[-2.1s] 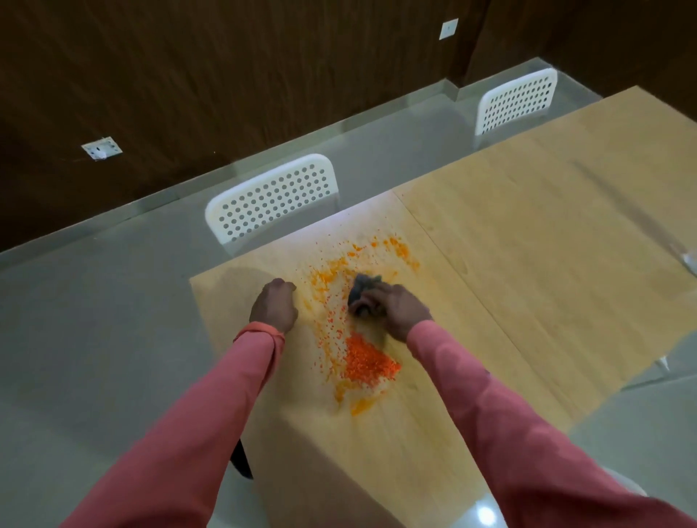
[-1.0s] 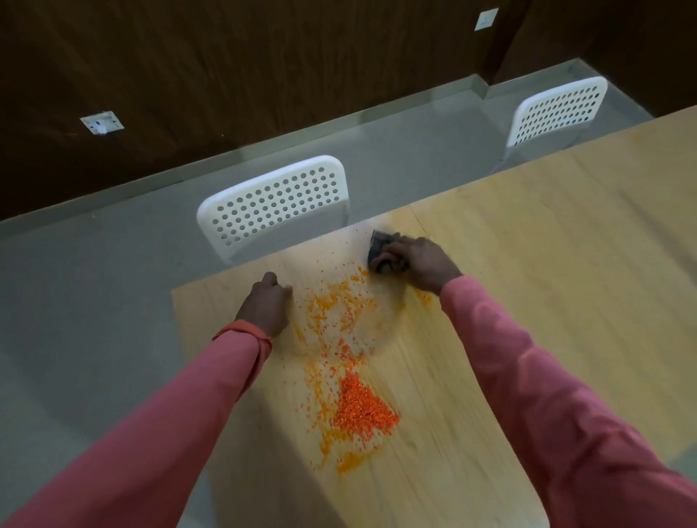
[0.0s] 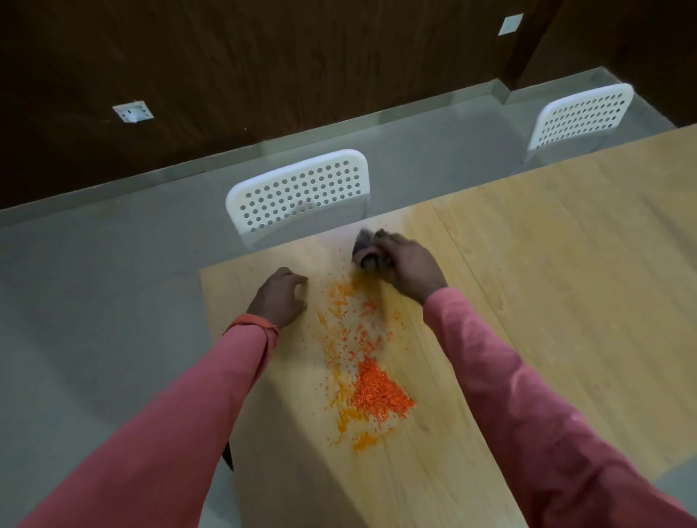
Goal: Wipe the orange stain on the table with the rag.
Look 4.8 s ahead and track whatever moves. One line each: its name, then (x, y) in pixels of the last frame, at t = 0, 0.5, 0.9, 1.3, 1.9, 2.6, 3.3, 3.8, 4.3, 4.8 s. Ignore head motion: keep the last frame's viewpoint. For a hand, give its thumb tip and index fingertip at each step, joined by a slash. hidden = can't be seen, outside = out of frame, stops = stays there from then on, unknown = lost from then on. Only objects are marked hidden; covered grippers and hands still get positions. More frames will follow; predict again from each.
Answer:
plaid rag: (369, 249) (337, 283) (321, 269) (299, 317) (257, 320) (330, 333) (388, 319) (391, 363) (348, 368) (398, 415)
pile of orange debris: (378, 393) (378, 393) (378, 393) (378, 393) (378, 393) (378, 393) (378, 393) (378, 393) (338, 402) (324, 403)
left hand: (304, 302)/(305, 275) (274, 322)/(274, 317) (258, 335)/(264, 319) (235, 358)/(241, 346) (220, 374)/(238, 337) (253, 381)/(267, 345) (276, 385)/(293, 351) (271, 383)/(295, 356) (268, 395)/(288, 362) (252, 412)/(276, 378)
right hand: (383, 264)/(370, 246) (351, 294)/(339, 289) (339, 276)/(325, 269) (316, 311)/(304, 312) (278, 323)/(267, 322) (350, 336)/(341, 332) (408, 333)/(391, 326) (399, 382)/(395, 364) (346, 388)/(350, 371) (393, 432)/(401, 415)

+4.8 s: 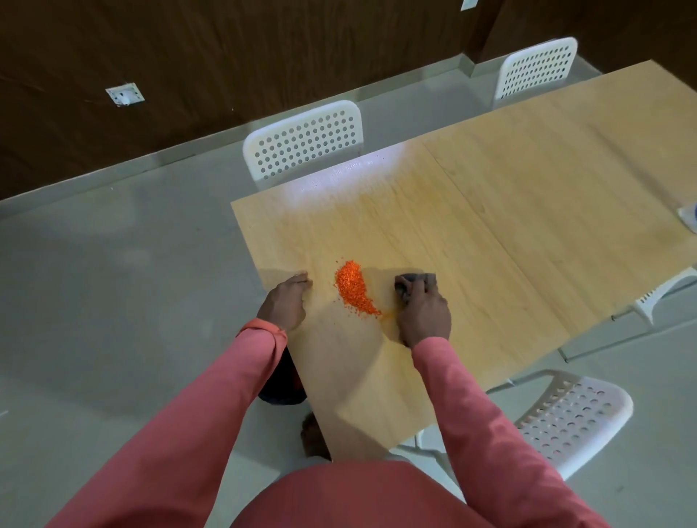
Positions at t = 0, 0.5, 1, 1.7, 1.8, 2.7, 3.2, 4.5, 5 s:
plaid rag: (412, 285) (389, 305) (352, 295) (345, 249) (337, 257) (363, 286) (387, 313) (340, 355) (363, 362)
pile of orange debris: (353, 286) (353, 286) (348, 276) (352, 284) (354, 287) (351, 322) (351, 319) (349, 310) (349, 310)
left hand: (295, 298)/(310, 274) (284, 309)/(306, 286) (280, 315)/(300, 290) (277, 322)/(300, 291) (278, 323)/(299, 292) (279, 321)/(300, 293) (277, 321)/(301, 294) (279, 315)/(300, 293) (281, 324)/(299, 302)
right hand: (410, 297)/(414, 287) (393, 305)/(413, 296) (351, 294)/(380, 300) (363, 257)/(347, 242) (358, 262)/(341, 254) (375, 303)/(364, 287) (383, 329)/(393, 309) (336, 356)/(364, 372) (368, 374)/(378, 363)

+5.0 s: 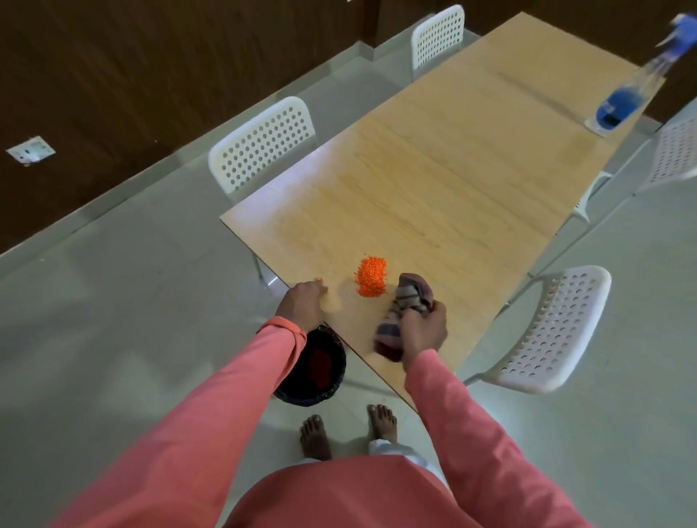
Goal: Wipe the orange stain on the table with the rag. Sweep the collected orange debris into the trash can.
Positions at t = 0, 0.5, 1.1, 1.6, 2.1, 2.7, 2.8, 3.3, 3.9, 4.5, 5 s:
plaid rag: (402, 314) (436, 307) (437, 312) (437, 312) (437, 312) (437, 312) (437, 312) (437, 312) (422, 284) (361, 251) (300, 318)
trash can with black liner: (311, 366) (311, 366) (311, 366) (311, 366) (308, 356) (265, 376) (257, 379) (281, 364) (301, 355) (302, 356) (298, 362)
pile of orange debris: (371, 275) (371, 275) (371, 275) (371, 275) (371, 275) (371, 275) (371, 275) (371, 275) (371, 275) (364, 286) (324, 356)
left hand: (318, 307)/(325, 284) (320, 313)/(326, 286) (314, 333)/(317, 320) (256, 402)/(259, 392) (270, 407)/(270, 400) (244, 424)/(231, 423) (241, 430)/(230, 424) (283, 415)/(265, 406) (313, 400)/(292, 393) (314, 393)/(299, 396) (316, 393)/(303, 394)
right hand: (417, 316)/(421, 304) (415, 328)/(422, 291) (361, 339)/(367, 339) (303, 396)/(305, 394) (328, 385)/(330, 380) (299, 403)/(307, 399) (296, 403)/(308, 397) (360, 354)/(362, 333) (436, 307)/(430, 284) (372, 267)/(347, 260) (314, 339)/(293, 332)

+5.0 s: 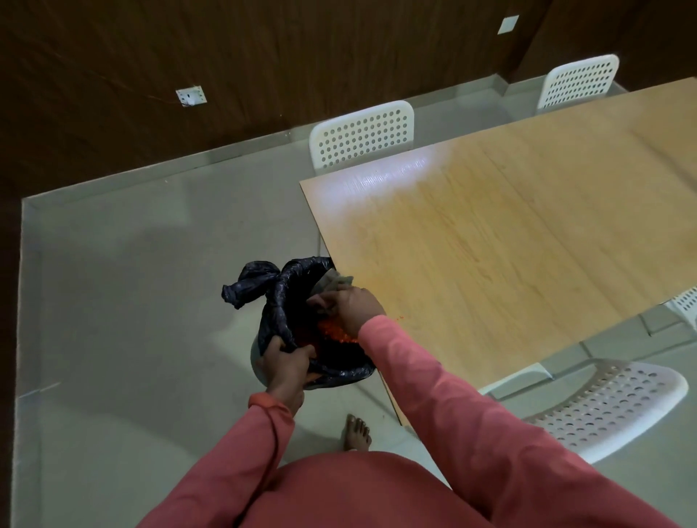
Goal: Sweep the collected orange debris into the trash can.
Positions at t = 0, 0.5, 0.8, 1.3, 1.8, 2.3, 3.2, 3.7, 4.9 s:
plaid rag: (330, 290) (397, 292) (343, 291) (336, 302) (341, 278) (403, 296) (417, 311) stops
trash can with black liner: (311, 323) (314, 324) (311, 325) (308, 327) (313, 326) (316, 326) (295, 340) (285, 355) (317, 355)
left hand: (313, 353)/(302, 348) (311, 356)/(300, 352) (310, 357)/(298, 352) (310, 357)/(299, 350) (309, 357)/(297, 350) (310, 359)/(299, 351) (262, 376)/(254, 370) (254, 379)/(247, 376) (291, 279)/(289, 279)
right hand: (332, 309)/(318, 296) (394, 315)/(381, 292) (358, 318)/(337, 287) (346, 327)/(325, 304) (345, 297)/(330, 284) (404, 333)/(405, 291) (314, 368)/(320, 359) (299, 388)/(303, 383) (306, 300)/(308, 294)

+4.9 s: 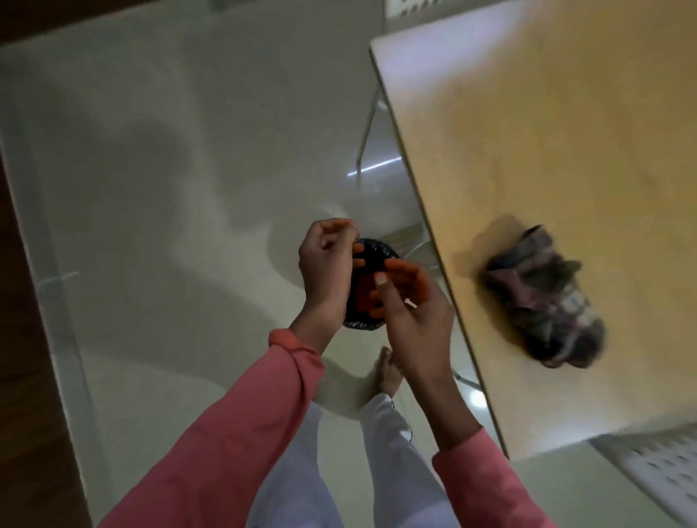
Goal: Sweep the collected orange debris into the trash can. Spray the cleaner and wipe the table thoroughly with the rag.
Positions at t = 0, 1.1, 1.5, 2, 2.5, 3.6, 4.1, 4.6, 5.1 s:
plaid rag: (544, 297) (533, 283) (654, 440) outside outside outside outside outside outside
left hand: (355, 229)/(351, 228) (551, 337)/(538, 324) outside outside outside outside outside outside outside
right hand: (384, 276)/(387, 263) (605, 324)/(595, 309) outside outside outside outside outside outside outside

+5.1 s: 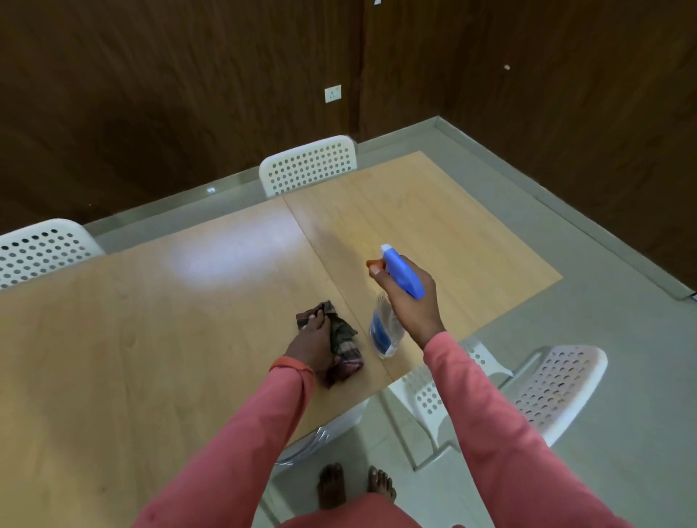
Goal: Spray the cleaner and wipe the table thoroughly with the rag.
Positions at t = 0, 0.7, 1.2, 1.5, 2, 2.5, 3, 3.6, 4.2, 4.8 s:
plaid rag: (339, 341) (337, 326) stops
blue spray bottle: (391, 307) (437, 342) (437, 341) (451, 342) (468, 365) (468, 393) (453, 376) (453, 373) (458, 394) (473, 375)
left hand: (336, 352)/(324, 312) (332, 341)/(320, 299) (327, 337)/(319, 299) (329, 332)/(322, 297) (330, 334)/(325, 307) stops
right hand: (375, 270)/(376, 270) (418, 260)/(429, 294) (430, 256)/(436, 294) (455, 257)/(464, 297) (467, 278)/(473, 317) (451, 297)/(459, 332) (426, 295)/(450, 330) (430, 292)/(451, 332) (416, 303)/(434, 336) (458, 286)/(473, 325)

